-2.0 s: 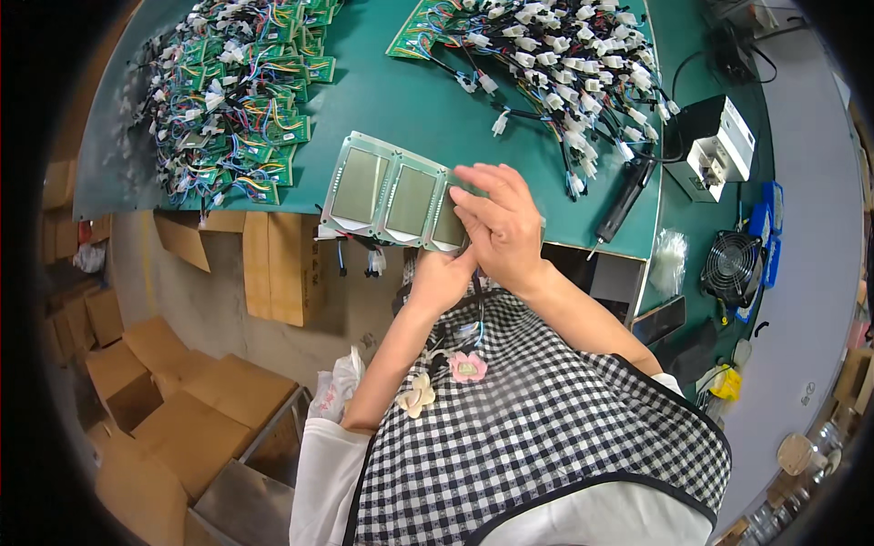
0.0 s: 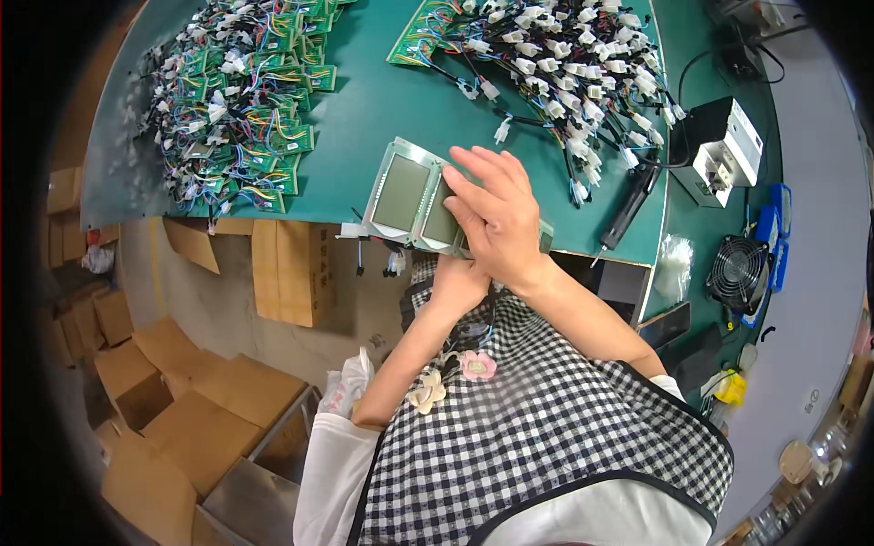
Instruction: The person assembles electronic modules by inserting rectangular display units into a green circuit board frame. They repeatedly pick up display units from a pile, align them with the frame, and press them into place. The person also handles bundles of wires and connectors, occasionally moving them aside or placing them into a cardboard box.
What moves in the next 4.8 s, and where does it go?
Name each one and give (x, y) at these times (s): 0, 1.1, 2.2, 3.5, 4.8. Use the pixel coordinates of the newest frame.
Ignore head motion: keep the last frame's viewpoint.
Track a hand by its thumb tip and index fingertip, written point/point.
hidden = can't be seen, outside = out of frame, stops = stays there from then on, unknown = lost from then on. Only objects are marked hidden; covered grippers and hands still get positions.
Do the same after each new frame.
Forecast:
green circuit board strip with displays: (437, 207) (435, 208) (460, 241) (462, 238) (452, 234)
left hand: (494, 252)/(483, 217) (495, 247)/(490, 240) (502, 272)/(505, 265) (507, 272)/(510, 267) (496, 271)/(499, 260)
right hand: (453, 202)/(450, 173) (445, 250)/(465, 228) (479, 210)/(468, 191) (484, 207)/(471, 192) (468, 209)/(459, 189)

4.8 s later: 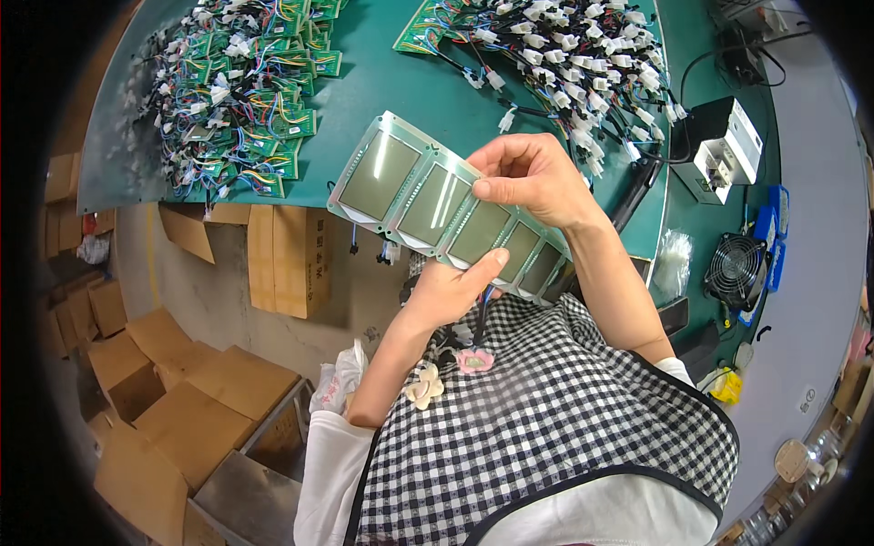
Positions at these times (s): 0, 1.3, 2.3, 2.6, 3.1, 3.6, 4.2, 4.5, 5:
green circuit board strip with displays: (457, 216) (400, 196) (403, 187) (420, 187) (423, 179) (440, 200) (407, 257) (394, 153) (323, 158)
left hand: (501, 255)/(504, 245) (458, 252)/(449, 224) (493, 241)/(487, 220) (498, 246)/(493, 224) (498, 241)/(488, 217) (478, 235)/(467, 214) (433, 236)/(493, 181) (246, 226)/(299, 164) (279, 215)/(288, 192)
right hand: (475, 189)/(466, 170) (411, 273)/(414, 267) (414, 178)/(406, 135) (429, 163)/(426, 122) (414, 220)/(448, 182) (528, 90)/(535, 92) (527, 183)/(507, 169) (524, 114)/(515, 99) (420, 53)/(421, 46)

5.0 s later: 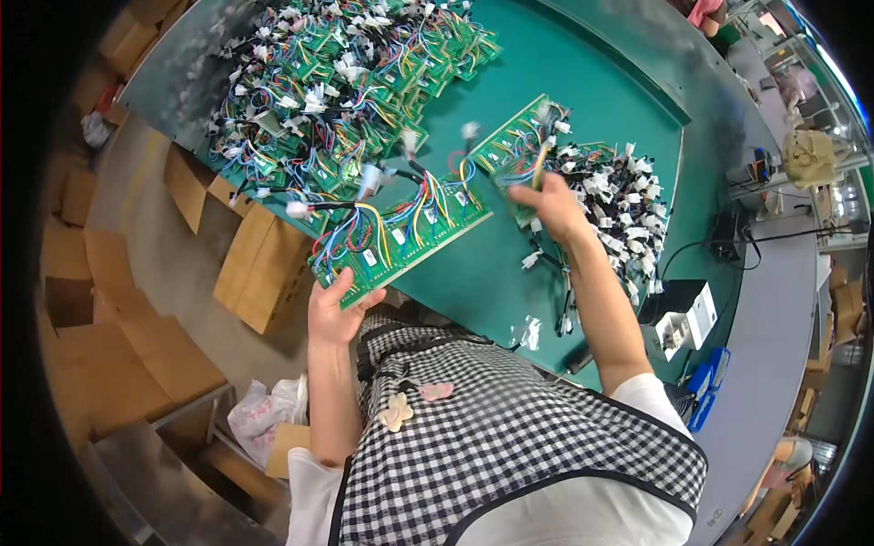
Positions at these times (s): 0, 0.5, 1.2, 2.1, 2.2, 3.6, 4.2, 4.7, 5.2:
green circuit board strip with displays: (403, 239) (417, 202) (387, 154) (431, 112) (429, 105) (437, 27) (475, 20) hidden hidden
small green wired circuit board section: (526, 186) (510, 165) (489, 134) (479, 107) (479, 104) hidden hidden hidden hidden
green circuit board strip with displays: (513, 139) (513, 139) hidden hidden hidden (519, 149) (467, 183) (459, 256) (439, 257)
left hand: (347, 268)/(357, 249) (379, 214)/(380, 197) (373, 173)/(373, 162) (428, 119)/(429, 114) (435, 120)/(430, 115) (442, 43)/(439, 19) (475, 191)/(492, 170) (507, 324)/(518, 307) (478, 306)/(482, 282)
right hand: (507, 190)/(507, 181) (498, 181)/(500, 165) (472, 145)/(471, 122) (461, 110)/(463, 94) (457, 113)/(464, 92) (550, 95)/(558, 97) (556, 298)/(530, 264) (522, 290)/(536, 256) (564, 333)/(571, 331)

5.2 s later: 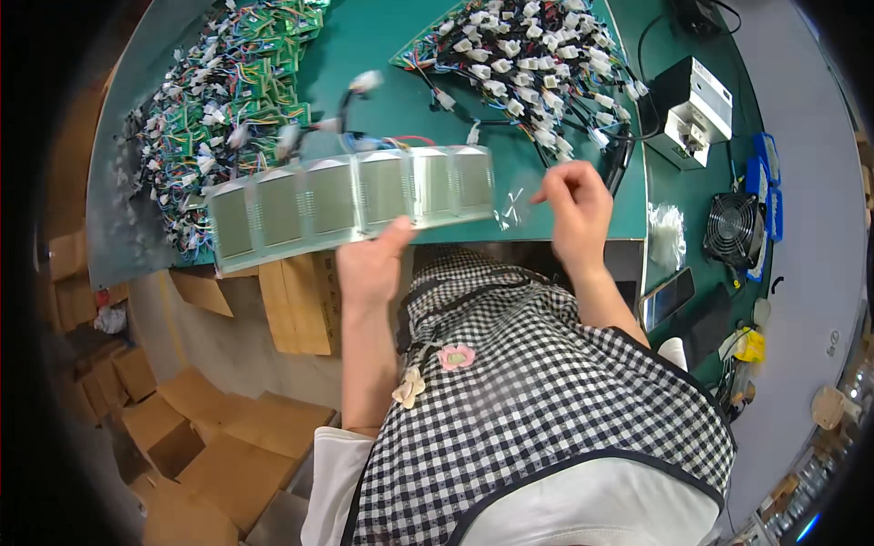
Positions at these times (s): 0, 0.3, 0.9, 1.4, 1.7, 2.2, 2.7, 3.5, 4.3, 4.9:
green circuit board strip with displays: (358, 198) (359, 204) (383, 209) (374, 210) (350, 212) (365, 213) (384, 215) (374, 215) (387, 226) (405, 230)
left hand: (404, 222)/(397, 195) (375, 210)/(376, 186) (410, 219)/(413, 193) (392, 213)/(393, 188) (360, 216)/(363, 193) (372, 224)/(374, 194) (416, 228)/(412, 210) (409, 225)/(410, 210) (444, 234)/(416, 203) (445, 246)/(433, 229)
right hand: (533, 193)/(541, 188) (523, 207)/(540, 195) (477, 219)/(471, 195) (488, 225)/(495, 218) (525, 209)/(539, 191) (480, 195)/(484, 187) (493, 201)/(507, 157) (521, 199)/(530, 190) (394, 230)/(385, 227) (405, 218)/(369, 160)

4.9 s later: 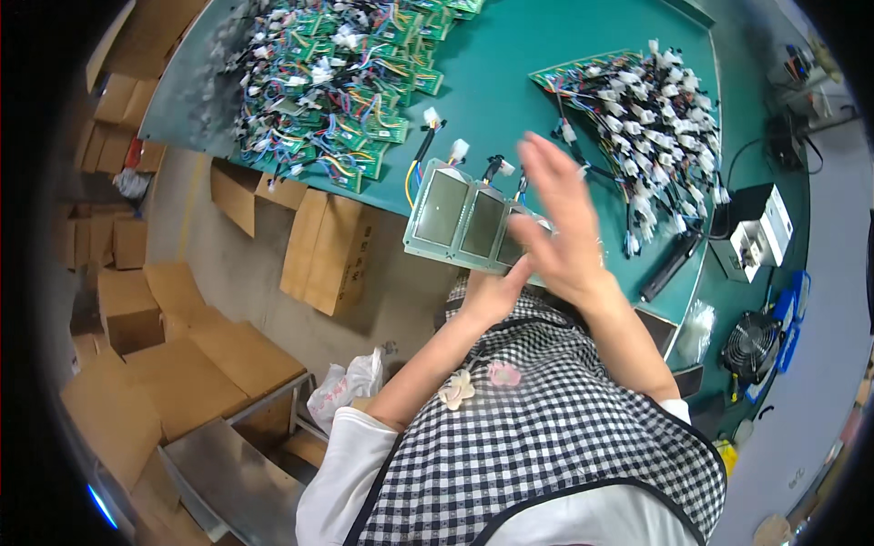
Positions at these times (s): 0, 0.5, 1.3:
green circuit board strip with displays: (497, 229) (470, 230) (484, 204)
left hand: (529, 259)/(521, 239) (521, 260)/(519, 240) (507, 243)/(498, 213)
right hand: (526, 216)/(530, 152) (487, 248)/(489, 240) (474, 227)/(482, 226)

